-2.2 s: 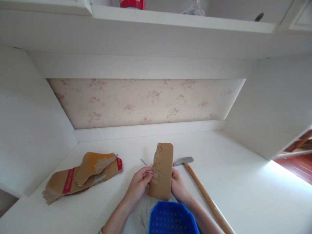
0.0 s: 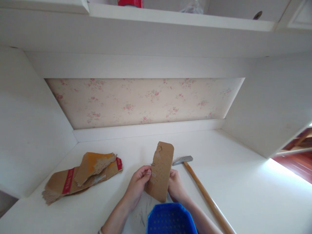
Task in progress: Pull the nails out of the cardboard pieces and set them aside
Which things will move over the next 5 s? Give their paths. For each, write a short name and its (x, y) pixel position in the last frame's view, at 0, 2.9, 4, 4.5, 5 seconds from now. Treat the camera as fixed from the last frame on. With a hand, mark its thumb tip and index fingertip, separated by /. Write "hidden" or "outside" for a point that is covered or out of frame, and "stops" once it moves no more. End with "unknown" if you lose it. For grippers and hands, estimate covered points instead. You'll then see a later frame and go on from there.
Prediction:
perforated brown cardboard piece: (160, 172) outside stops
blue plastic basket: (171, 220) (171, 220) (171, 220) (171, 220) outside
thin metal nail: hidden (140, 179) (147, 169) (153, 175) (153, 175)
left hand: (153, 172)/(154, 168) (124, 201)/(123, 195) (141, 173)/(146, 166) (144, 174)/(148, 168) (133, 198)/(145, 197)
right hand: (156, 171)/(153, 174) (183, 160)/(177, 159) unknown

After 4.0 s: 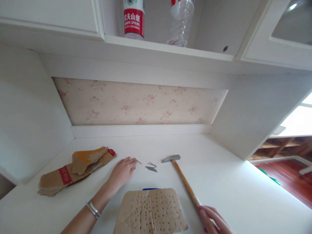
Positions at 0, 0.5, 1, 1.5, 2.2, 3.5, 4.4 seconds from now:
perforated brown cardboard piece: (150, 211) (150, 211) (148, 211) (146, 210) (146, 211) (146, 212) (144, 214)
blue plastic basket: (154, 211) (154, 211) (152, 216) (153, 218) (151, 222) stops
left hand: (134, 166)/(138, 162) (136, 166)/(140, 162) (125, 183)/(135, 185) (121, 183)/(133, 183) (127, 200)/(137, 189) (121, 178)/(116, 193) (143, 190)/(149, 195)

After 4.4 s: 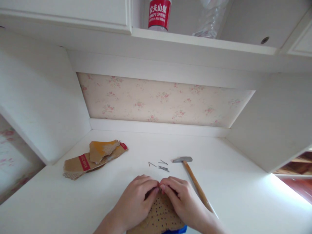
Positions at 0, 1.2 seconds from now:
perforated brown cardboard piece: (159, 213) (171, 205)
right hand: (163, 185)/(159, 194) (201, 196)/(201, 184)

